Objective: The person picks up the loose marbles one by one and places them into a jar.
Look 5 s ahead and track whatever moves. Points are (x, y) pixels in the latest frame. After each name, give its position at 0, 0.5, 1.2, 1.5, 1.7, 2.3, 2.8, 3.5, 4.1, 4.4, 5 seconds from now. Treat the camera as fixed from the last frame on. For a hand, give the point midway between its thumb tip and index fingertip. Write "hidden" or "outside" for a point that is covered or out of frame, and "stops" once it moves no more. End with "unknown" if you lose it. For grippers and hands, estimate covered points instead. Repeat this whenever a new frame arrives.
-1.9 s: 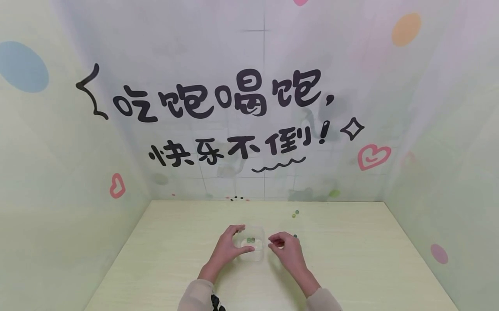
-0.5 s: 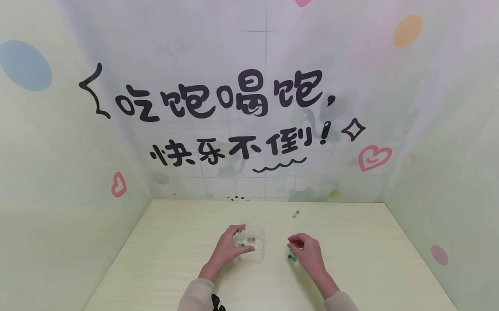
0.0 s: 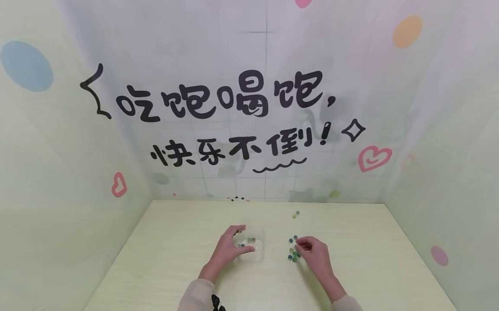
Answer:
right hand: (289, 245) (293, 247) (293, 251) stops

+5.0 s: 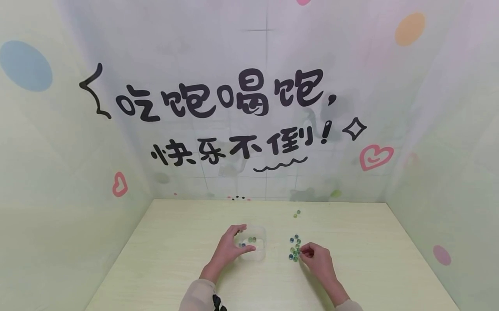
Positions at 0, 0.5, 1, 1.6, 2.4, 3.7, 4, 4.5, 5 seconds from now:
teal glass marble: (299, 251) (296, 248) (289, 245) (279, 244) (270, 244) hidden hidden (253, 258) (253, 258)
right hand: (293, 253) (289, 250) (282, 246) (273, 244) (263, 243) (256, 243) (257, 244) (264, 244) (268, 245)

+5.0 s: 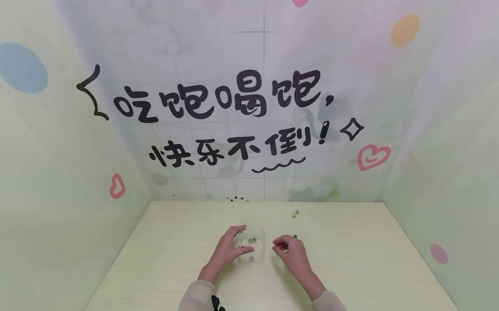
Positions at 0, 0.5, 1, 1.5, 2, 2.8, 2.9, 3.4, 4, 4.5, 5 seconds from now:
right hand: (266, 246) (272, 245) (279, 246) (283, 249) (286, 252) (286, 257) stops

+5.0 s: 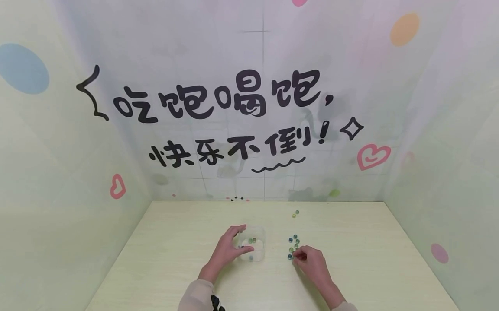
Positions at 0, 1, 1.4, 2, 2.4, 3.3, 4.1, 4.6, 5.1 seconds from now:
green glass marble: (294, 257) (292, 253) (290, 250) (285, 246) (282, 245) (273, 244) (265, 244) (262, 244) (253, 243)
right hand: (287, 258) (284, 253) (283, 250) (279, 245) (274, 244) (266, 242) (257, 242) stops

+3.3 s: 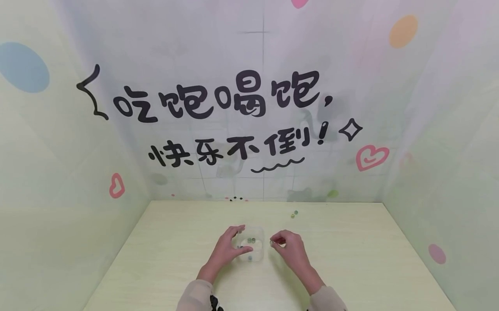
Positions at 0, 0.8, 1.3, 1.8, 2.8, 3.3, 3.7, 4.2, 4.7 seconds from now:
green glass marble: (272, 244) (264, 244) (261, 244) (252, 243) stops
right hand: (264, 242) (256, 242) (253, 244) (253, 243) (260, 243) (266, 244) (272, 245) (275, 249) (279, 252)

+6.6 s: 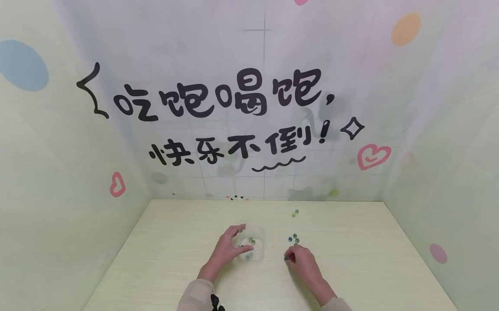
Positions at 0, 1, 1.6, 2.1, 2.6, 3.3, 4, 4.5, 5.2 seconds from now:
dark blue glass marble: (286, 259) (285, 255) (284, 250) (280, 246) (276, 243) (269, 243) (265, 243) (264, 243) (252, 244)
right hand: (279, 259) (278, 256) (276, 251) (273, 246) (268, 243) (261, 242) stops

